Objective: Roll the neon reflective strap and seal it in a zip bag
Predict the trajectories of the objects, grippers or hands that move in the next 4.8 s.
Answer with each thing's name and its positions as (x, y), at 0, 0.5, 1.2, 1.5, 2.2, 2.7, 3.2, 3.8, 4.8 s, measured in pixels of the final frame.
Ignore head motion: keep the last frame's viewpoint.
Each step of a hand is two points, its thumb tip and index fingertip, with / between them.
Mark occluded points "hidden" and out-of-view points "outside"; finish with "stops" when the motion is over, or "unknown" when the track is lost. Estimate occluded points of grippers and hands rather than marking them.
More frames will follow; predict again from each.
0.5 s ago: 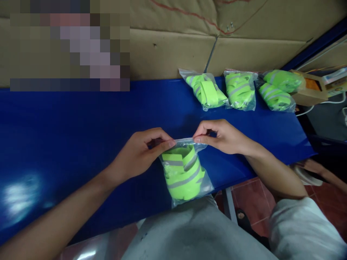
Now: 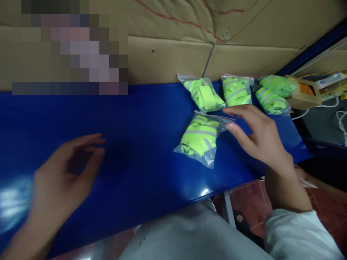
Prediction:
zip bag with neon reflective strap: (201, 138) (229, 130) (233, 125) stops
zip bag with neon reflective strap: (203, 94) (192, 76) (188, 171) (190, 184) (174, 182) (168, 184) (175, 173) (175, 151) (176, 142)
left hand: (112, 152)/(108, 137) (227, 167)/(235, 148) (178, 155)/(181, 146) (180, 152)/(183, 155) (192, 154)/(183, 169) (195, 157)/(187, 165) (196, 158)/(188, 162) (187, 148)/(187, 156) (176, 161)/(168, 122)
right hand: (234, 117)/(229, 105) (191, 95)/(194, 71) (186, 138)/(186, 137) (189, 150)/(187, 148) (193, 166)/(196, 152) (188, 156)/(191, 152) (191, 152)/(193, 154) (192, 144)/(198, 151) (194, 137)/(206, 139)

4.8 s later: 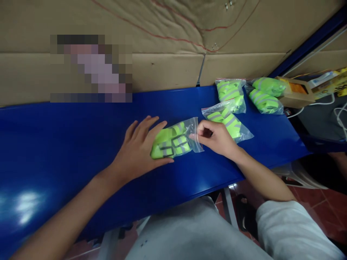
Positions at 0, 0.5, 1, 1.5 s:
left hand: (175, 158)/(166, 123) (173, 159)/(170, 131) (173, 159)/(171, 135) (174, 160)/(173, 135)
right hand: (190, 136)/(201, 137) (186, 149)/(186, 144) (185, 149)/(188, 144) (183, 155)/(188, 147)

